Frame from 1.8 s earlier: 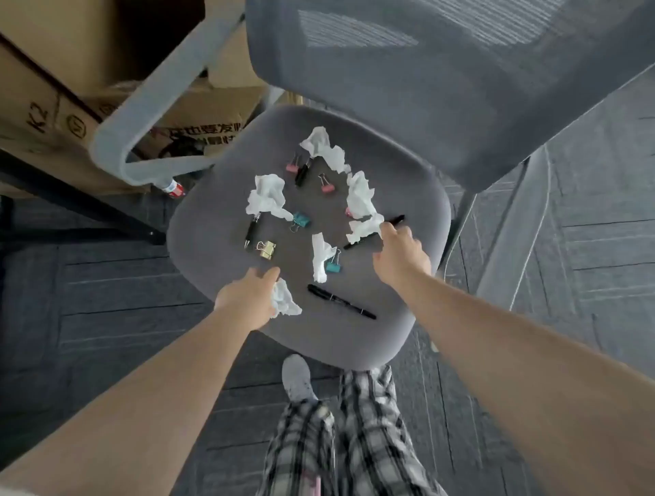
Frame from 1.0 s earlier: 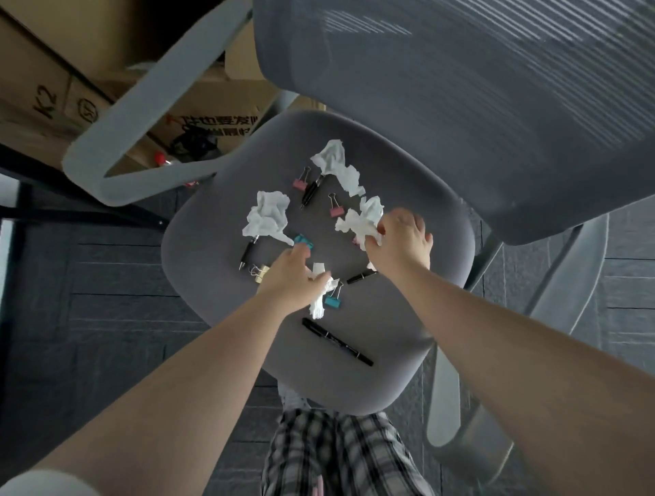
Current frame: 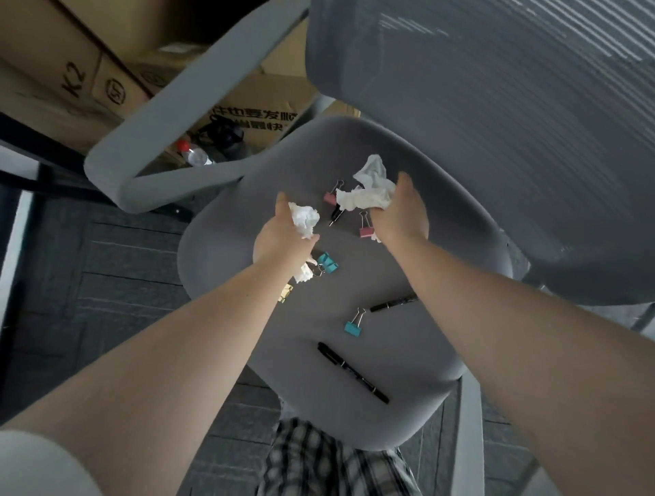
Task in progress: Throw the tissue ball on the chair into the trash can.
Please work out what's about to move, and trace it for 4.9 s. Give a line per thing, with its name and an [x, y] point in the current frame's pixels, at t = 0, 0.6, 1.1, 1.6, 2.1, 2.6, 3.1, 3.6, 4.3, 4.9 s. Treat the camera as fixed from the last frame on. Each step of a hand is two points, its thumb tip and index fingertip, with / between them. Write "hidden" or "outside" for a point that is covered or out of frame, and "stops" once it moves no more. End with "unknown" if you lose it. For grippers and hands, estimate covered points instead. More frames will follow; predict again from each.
long crumpled white tissue: [304, 272] [302, 274] [292, 282] [244, 317] outside outside outside outside outside hidden
crumpled white tissue: [304, 219] [308, 228] [298, 237] [242, 264] [111, 494] outside outside outside outside hidden
small crumpled white tissue: [358, 199] [363, 200] [352, 199] [293, 258] [182, 429] outside outside outside outside hidden
crumpled white tissue: [377, 237] [382, 241] [374, 236] [338, 282] [268, 391] outside outside outside outside hidden
crumpled white tissue: [374, 174] [369, 180] [366, 176] [295, 221] [190, 359] outside outside outside outside outside
left hand: [310, 232]/[281, 194] [296, 226]/[292, 231] [287, 240]/[282, 238] [233, 268]/[228, 265] outside/[94, 495] outside outside outside outside outside
right hand: [375, 202]/[394, 179] [390, 211]/[394, 198] [383, 209]/[378, 200] [319, 252]/[317, 243] [202, 416]/[205, 401] outside outside outside outside outside

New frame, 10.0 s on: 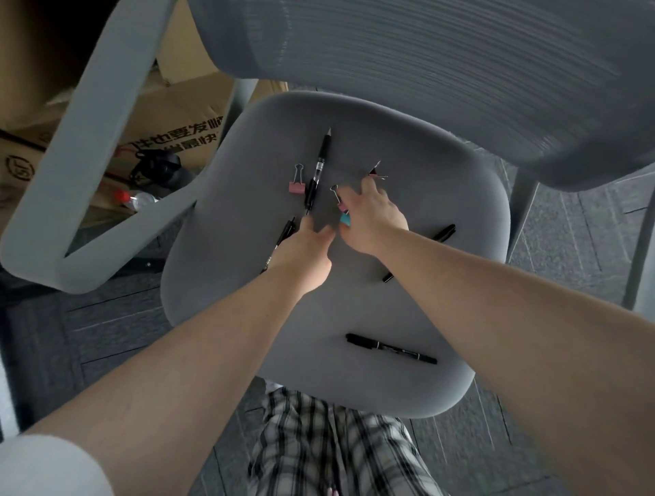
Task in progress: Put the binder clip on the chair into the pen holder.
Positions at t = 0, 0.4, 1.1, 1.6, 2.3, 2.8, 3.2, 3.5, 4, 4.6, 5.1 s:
teal binder clip: [312, 234] [303, 213] hidden hidden hidden [145, 391] outside outside outside outside outside
pink binder clip: [297, 187] [297, 186] [302, 186] [295, 192] [245, 218] [151, 357] outside outside hidden outside hidden
pink binder clip: [341, 205] [334, 196] [364, 180] [362, 184] [338, 197] [225, 316] outside hidden hidden hidden outside
left hand: [316, 252]/[319, 239] [311, 216]/[302, 203] [302, 189]/[301, 171] [292, 196]/[291, 191] [242, 228]/[239, 223] [144, 385]/[143, 375] outside outside unknown
right hand: [345, 220]/[344, 200] [345, 207]/[343, 192] [369, 180]/[370, 170] [379, 191]/[368, 177] [344, 198]/[336, 193] [234, 311]/[220, 319] outside unknown

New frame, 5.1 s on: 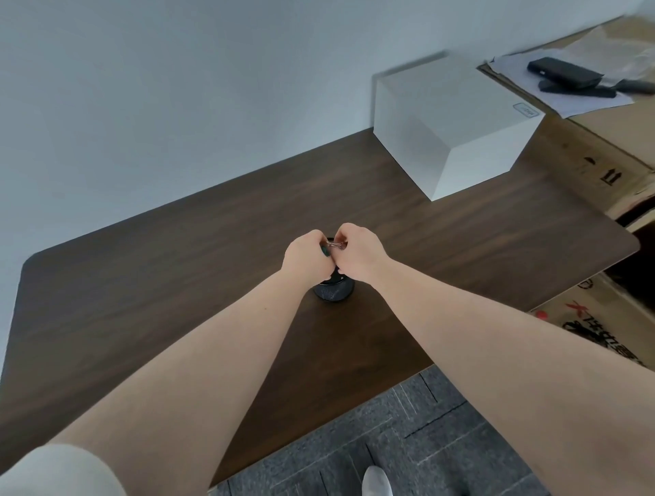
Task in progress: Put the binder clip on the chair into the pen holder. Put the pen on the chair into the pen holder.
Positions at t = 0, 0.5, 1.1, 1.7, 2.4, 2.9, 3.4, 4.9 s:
left hand: [324, 253]/[326, 248] [329, 258]/[330, 242] [332, 260]/[330, 240] [500, 378]/[512, 320] outside outside outside outside
right hand: [334, 246]/[336, 246] [329, 251]/[334, 240] [345, 249]/[344, 229] [526, 398]/[547, 340] outside outside outside outside

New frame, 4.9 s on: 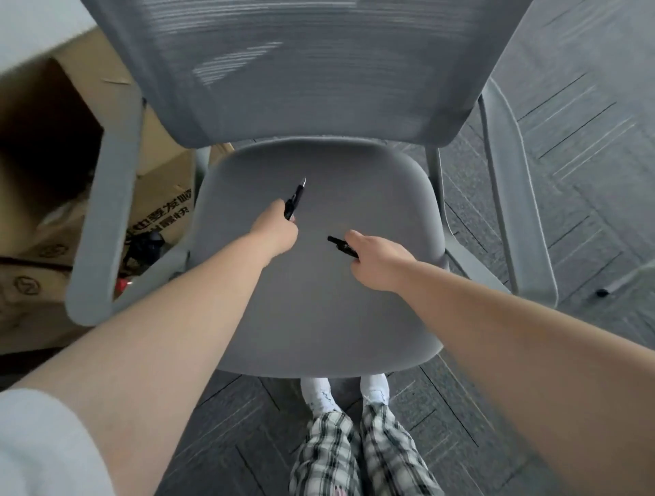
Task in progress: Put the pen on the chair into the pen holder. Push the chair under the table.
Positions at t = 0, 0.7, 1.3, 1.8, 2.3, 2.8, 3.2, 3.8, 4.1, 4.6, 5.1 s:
black click pen: [289, 209] [76, 374] outside hidden hidden hidden hidden hidden outside outside outside
black click pen: [297, 197] [25, 291] hidden hidden hidden hidden hidden hidden hidden hidden hidden
black marker pen: [343, 245] [163, 272] hidden hidden hidden hidden hidden hidden hidden hidden hidden
black marker pen: [348, 251] [166, 247] outside hidden hidden hidden hidden hidden hidden hidden hidden
left hand: [285, 227]/[289, 221] [37, 307]/[48, 300] unknown
right hand: [362, 258]/[357, 252] [158, 248]/[182, 262] outside unknown

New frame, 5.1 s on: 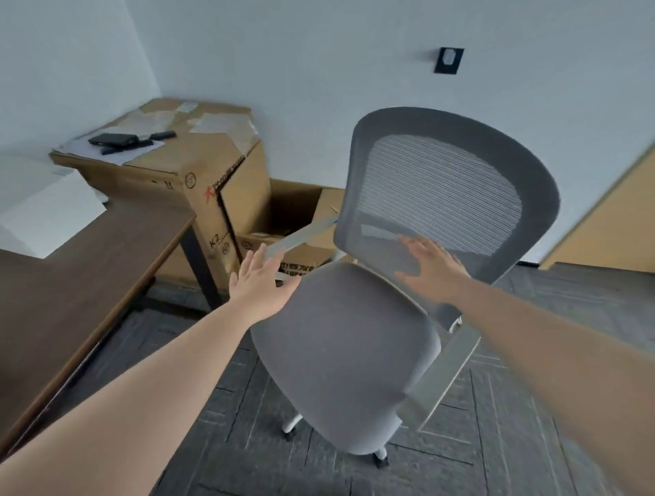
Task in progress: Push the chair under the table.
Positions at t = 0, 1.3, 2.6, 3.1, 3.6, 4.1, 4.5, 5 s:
grey mesh office chair: [346, 353] [367, 336] [386, 329] [390, 367] [357, 439] [295, 482] outside outside
left hand: [297, 274]/[283, 243] [451, 273]/[425, 259] [573, 218]/[557, 178] [628, 307]/[621, 253] outside/[637, 413] outside outside outside
right hand: [396, 270]/[401, 230] [540, 185]/[531, 162] [524, 190]/[507, 156] [562, 243]/[550, 210] [570, 347]/[546, 299] [475, 399]/[461, 357] [351, 423]/[322, 375] [212, 464]/[180, 398]

